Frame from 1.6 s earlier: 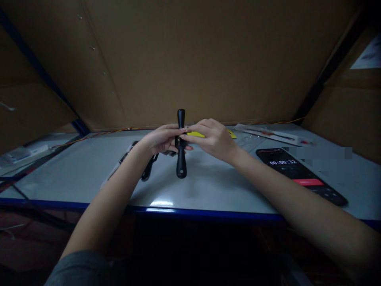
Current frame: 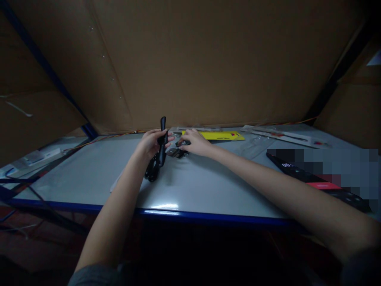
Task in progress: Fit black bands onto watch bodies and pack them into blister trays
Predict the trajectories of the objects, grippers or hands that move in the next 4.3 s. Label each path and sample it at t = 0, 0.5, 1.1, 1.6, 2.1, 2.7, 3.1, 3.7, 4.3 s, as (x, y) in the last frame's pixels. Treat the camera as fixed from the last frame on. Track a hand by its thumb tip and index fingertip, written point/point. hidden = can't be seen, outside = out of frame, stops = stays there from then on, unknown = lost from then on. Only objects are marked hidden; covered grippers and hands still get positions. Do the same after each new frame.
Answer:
black two-handled spokeshave body: (163, 141) (162, 142) (169, 144) (184, 159) (182, 156) (172, 148) (170, 149) (174, 147) (179, 149)
flat steel blade: (173, 153) (178, 140) (185, 123) (183, 148) (179, 155) hidden hidden hidden (175, 144)
small black cap plate: hidden hidden hidden hidden hidden (190, 149) (189, 146) (191, 147) (203, 133)
left hand: (168, 132)/(169, 131) (166, 132)/(166, 131) (169, 129)/(176, 134) (186, 135)/(196, 143) (186, 148)/(190, 143) (177, 144)/(180, 140) (177, 141)/(180, 139) (177, 147)/(178, 139) (181, 144)/(184, 136)

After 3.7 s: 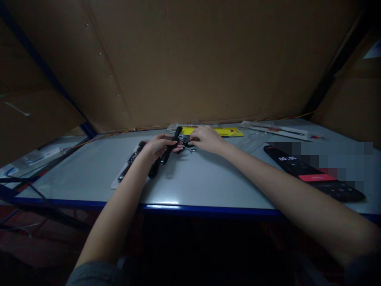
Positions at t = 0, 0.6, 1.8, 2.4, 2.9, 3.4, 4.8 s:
black two-handled spokeshave body: (173, 144) (178, 146) (184, 153) (184, 153) (183, 150) (183, 153) (180, 155)
flat steel blade: hidden (174, 141) (180, 151) (182, 149) (181, 149) (180, 153) hidden
small black cap plate: (190, 143) (201, 130) hidden hidden (197, 126) (196, 119) (179, 151)
left hand: (176, 144)/(176, 136) (180, 140)/(183, 133) (186, 147)/(191, 149) (186, 153)/(192, 148) (184, 140)/(191, 149) (185, 147)/(190, 150) (179, 133)/(191, 150)
right hand: (191, 142)/(192, 143) (201, 127)/(196, 128) (190, 125)/(192, 130) (190, 127)/(192, 131) (195, 120)/(194, 128) (193, 124)/(192, 117) (180, 149)/(185, 146)

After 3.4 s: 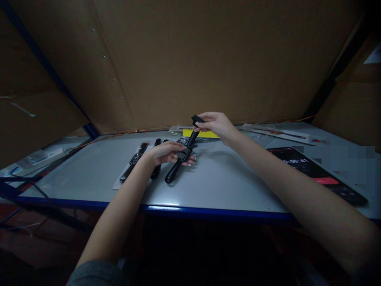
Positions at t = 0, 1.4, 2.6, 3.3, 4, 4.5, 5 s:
small black cap plate: (198, 121) (181, 153) (178, 152) (177, 152) (177, 153) (179, 154) hidden
small metal thumbscrew: hidden hidden hidden (194, 154) (194, 153) (180, 152) (177, 153)
left hand: (187, 148)/(191, 152) (181, 135)/(193, 152) (178, 161)/(187, 154) (177, 160)/(186, 155) (177, 160)/(185, 154) (181, 161)/(188, 156) (183, 162)/(189, 156)
right hand: (195, 126)/(194, 119) (181, 151)/(187, 148) (192, 153)/(192, 153) (196, 156)/(195, 156) (195, 153)/(193, 152) (181, 153)/(179, 149) (180, 154)/(181, 152)

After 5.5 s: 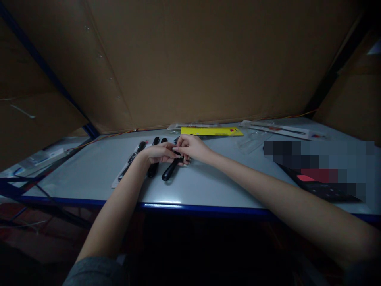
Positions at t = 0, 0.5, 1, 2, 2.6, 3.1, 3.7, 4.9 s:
small metal thumbscrew: (174, 149) (175, 148) (179, 145) stops
right hand: (175, 150)/(179, 148) (176, 149)/(178, 149) (180, 144)/(178, 142) (180, 139)/(181, 140) (180, 142)/(185, 149) (180, 147)/(184, 146) (184, 147)/(183, 147) (184, 146)/(183, 148)

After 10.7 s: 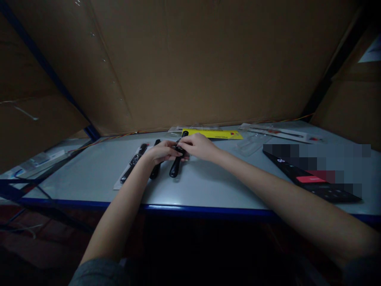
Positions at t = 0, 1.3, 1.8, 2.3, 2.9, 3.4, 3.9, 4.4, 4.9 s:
black two-handled spokeshave body: (180, 153) (182, 150) (184, 148) (183, 148) (183, 148) (182, 148) (163, 148) (159, 150) (162, 154)
small black cap plate: (179, 149) (180, 146) (183, 146) (182, 147) (182, 146) (180, 146) (163, 146) (158, 148) (161, 152)
left hand: (182, 157)/(186, 148) (181, 152)/(186, 144) (183, 152)/(188, 143) (182, 153)/(188, 142) (184, 154)/(187, 142) (182, 155)/(189, 145) (171, 140)/(170, 140) (163, 143)/(160, 141) (165, 148)/(167, 149)
right hand: (181, 144)/(180, 150) (186, 132)/(191, 134) (180, 140)/(182, 144) (180, 141)/(180, 142) (181, 139)/(182, 144) (185, 131)/(185, 137) (192, 124)/(193, 125) (209, 130)/(202, 123) (210, 130)/(207, 129)

